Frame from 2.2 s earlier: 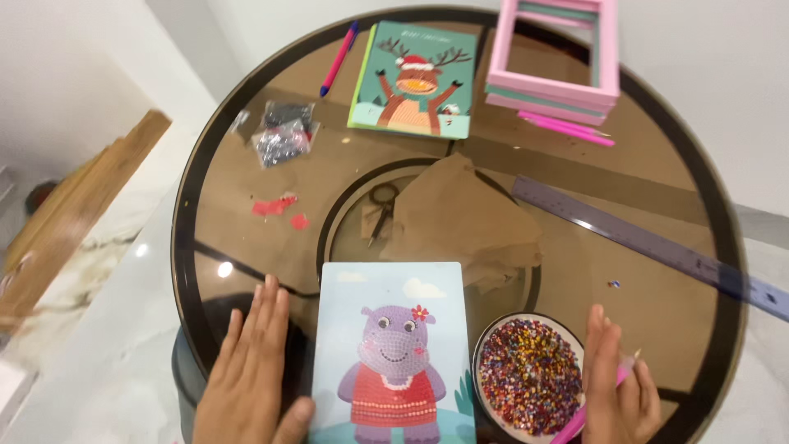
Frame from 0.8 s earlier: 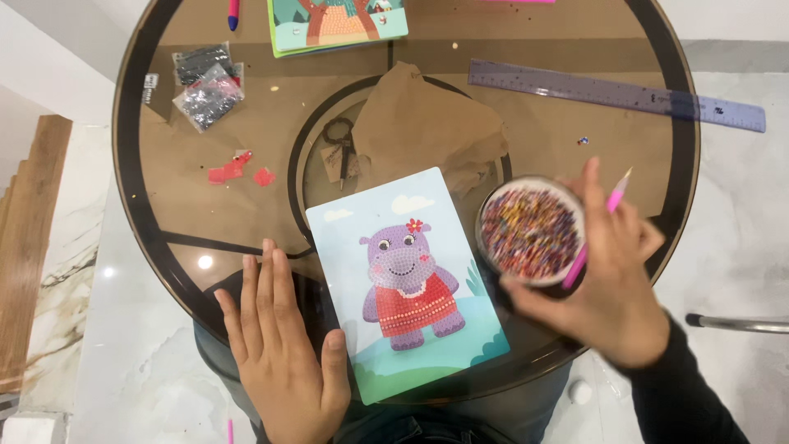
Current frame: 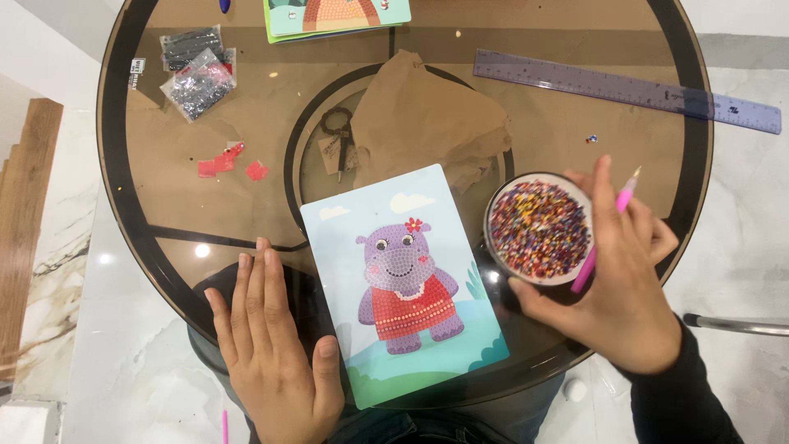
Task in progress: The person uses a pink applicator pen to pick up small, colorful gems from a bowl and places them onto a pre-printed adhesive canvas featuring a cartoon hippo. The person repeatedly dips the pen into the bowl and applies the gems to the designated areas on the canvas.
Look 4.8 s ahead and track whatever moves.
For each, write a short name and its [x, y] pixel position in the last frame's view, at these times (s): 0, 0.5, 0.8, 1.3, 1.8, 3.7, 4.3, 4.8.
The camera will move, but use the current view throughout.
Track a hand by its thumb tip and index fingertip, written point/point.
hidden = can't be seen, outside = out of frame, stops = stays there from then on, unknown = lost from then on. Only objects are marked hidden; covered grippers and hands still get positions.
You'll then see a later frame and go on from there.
pink applicator pen: [605, 232] [599, 234] [600, 234] [587, 243] [625, 243] hidden hidden hidden
white bowl of colorful gems: [540, 229] [536, 230] [528, 238] stops
right hand: [511, 291]/[605, 158] [508, 292]/[600, 157] [499, 309]/[601, 163] [498, 313]/[582, 171] [528, 330]/[625, 164] [749, 367]/[755, 363] [680, 391]/[681, 383] unknown

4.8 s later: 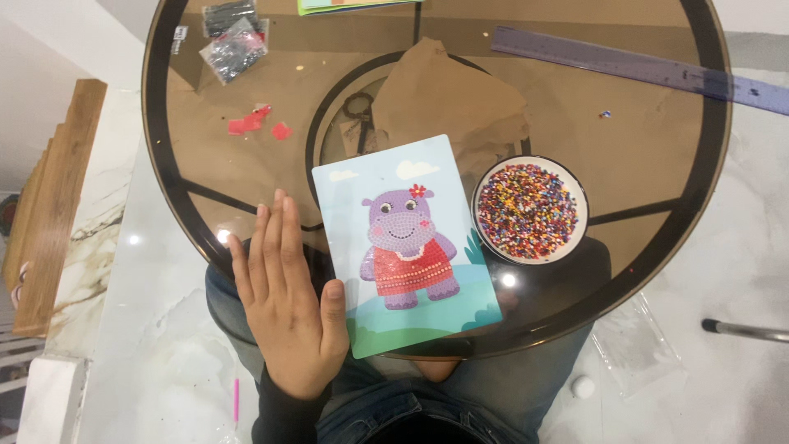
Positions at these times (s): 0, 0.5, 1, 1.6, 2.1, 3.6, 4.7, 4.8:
pink applicator pen: hidden hidden [726, 203] [592, 179] [590, 162] [570, 169] [597, 160] [600, 154]

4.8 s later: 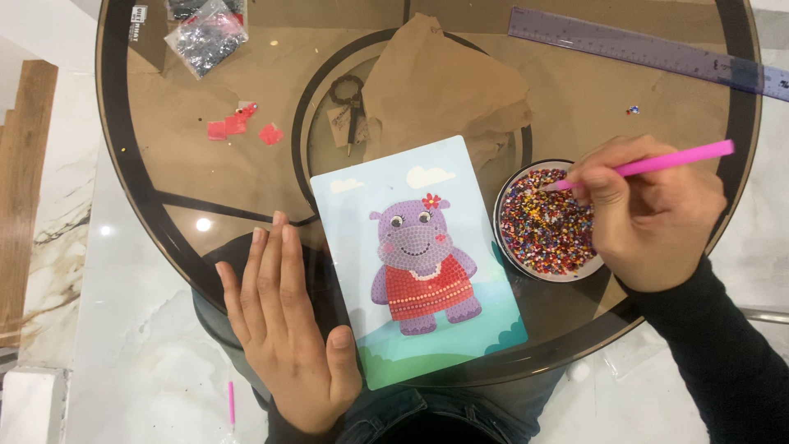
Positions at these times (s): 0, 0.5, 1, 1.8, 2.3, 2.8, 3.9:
pink applicator pen: [639, 166] [635, 186] [589, 266] [562, 251] [535, 264] [525, 260] [666, 195]
white bowl of colorful gems: [552, 220] [552, 220] [559, 212] [570, 172] stops
left hand: [338, 331]/[290, 234] [341, 334]/[299, 233] [338, 337]/[299, 236] [349, 321]/[340, 246] [351, 324]/[351, 262] [352, 326]/[349, 263] [364, 311]/[364, 252]
right hand: [593, 152]/[586, 177] [618, 188]/[592, 179] [557, 253]/[535, 247] [519, 240]/[512, 244] [494, 255]/[491, 269] [486, 253]/[479, 262] [637, 179]/[605, 198]

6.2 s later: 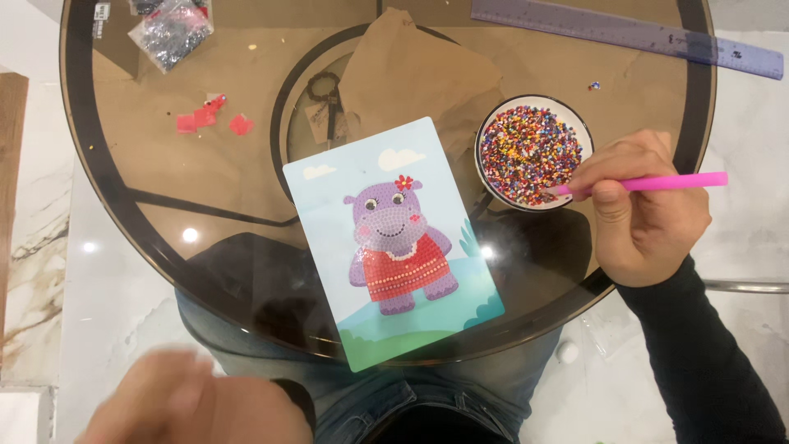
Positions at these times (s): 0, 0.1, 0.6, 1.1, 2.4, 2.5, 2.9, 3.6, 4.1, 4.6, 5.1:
pink applicator pen: [636, 184] [633, 184] [628, 185] [635, 192] [663, 137] [664, 125] [658, 106] [650, 112] [658, 107] [649, 106] [600, 144]
right hand: [602, 178]/[581, 185] [592, 177]/[577, 185] [588, 180]/[572, 192] [592, 183]/[579, 197] [629, 122]/[603, 143] [632, 110]/[609, 133] [625, 96]/[608, 120] [611, 105]/[596, 124] [619, 94]/[605, 116] [611, 96]/[597, 109] [561, 146]/[542, 152]

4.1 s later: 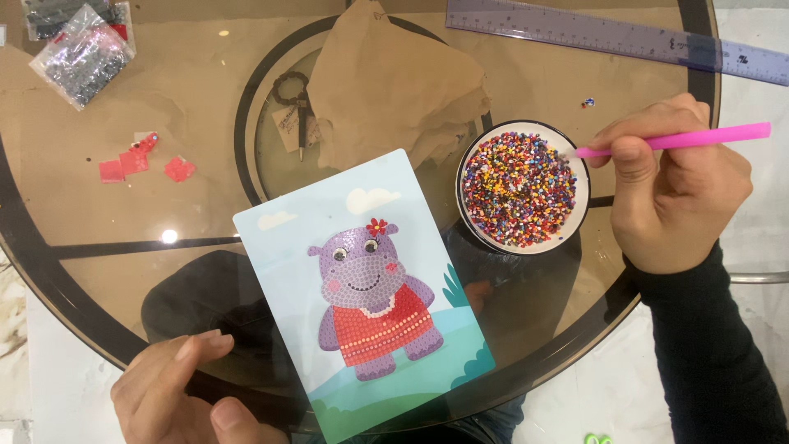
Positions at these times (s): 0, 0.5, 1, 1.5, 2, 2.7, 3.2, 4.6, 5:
pink applicator pen: [668, 142] [657, 140] [603, 194] [596, 193] [590, 199] [597, 193] [586, 195] [593, 186] [568, 187]
left hand: [215, 399]/[193, 344] [217, 396]/[193, 342] [221, 397]/[199, 345] [216, 397]/[198, 345] [214, 396]/[199, 346] [223, 386]/[213, 335] stops
right hand: [623, 128]/[604, 146] [614, 130]/[595, 138] [558, 198]/[534, 196] [551, 188]/[528, 186] [543, 196]/[523, 195] [555, 191]/[536, 193] [544, 194]/[523, 193] [552, 187]/[526, 194] [527, 183]/[517, 198]

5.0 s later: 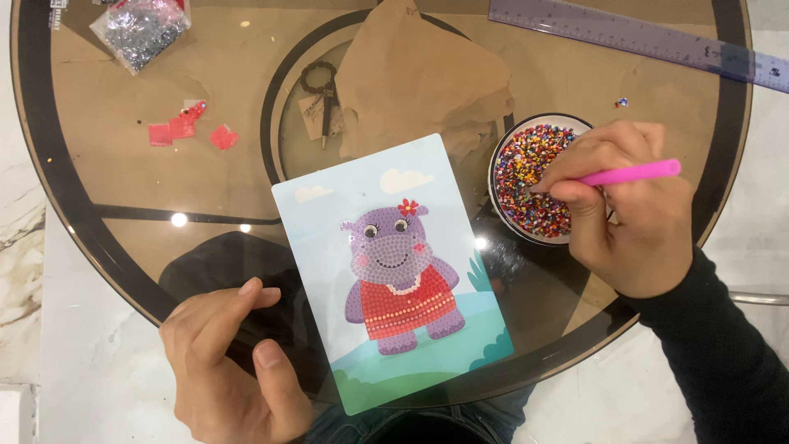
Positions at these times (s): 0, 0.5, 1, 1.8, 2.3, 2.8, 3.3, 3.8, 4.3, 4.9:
pink applicator pen: [603, 178] [643, 165] [612, 171] [663, 178] [528, 265] [478, 292] [472, 290] [472, 300] [479, 290] [473, 299]
left hand: [260, 339]/[254, 291] [261, 338]/[254, 290] [261, 337]/[255, 290] [306, 348]/[289, 295] [373, 370]/[364, 342] [366, 356]/[358, 337] [364, 355]/[356, 334] [361, 352]/[355, 329] [363, 354]/[347, 302] [365, 354]/[347, 304]
right hand: [562, 171]/[549, 186] [603, 165]/[569, 180] [571, 168]/[552, 181] [625, 172]/[591, 178] [479, 262]/[468, 266] [430, 290]/[431, 296] [424, 295]/[426, 292] [425, 298]/[426, 296] [434, 297]/[429, 291] [429, 306]/[428, 299]

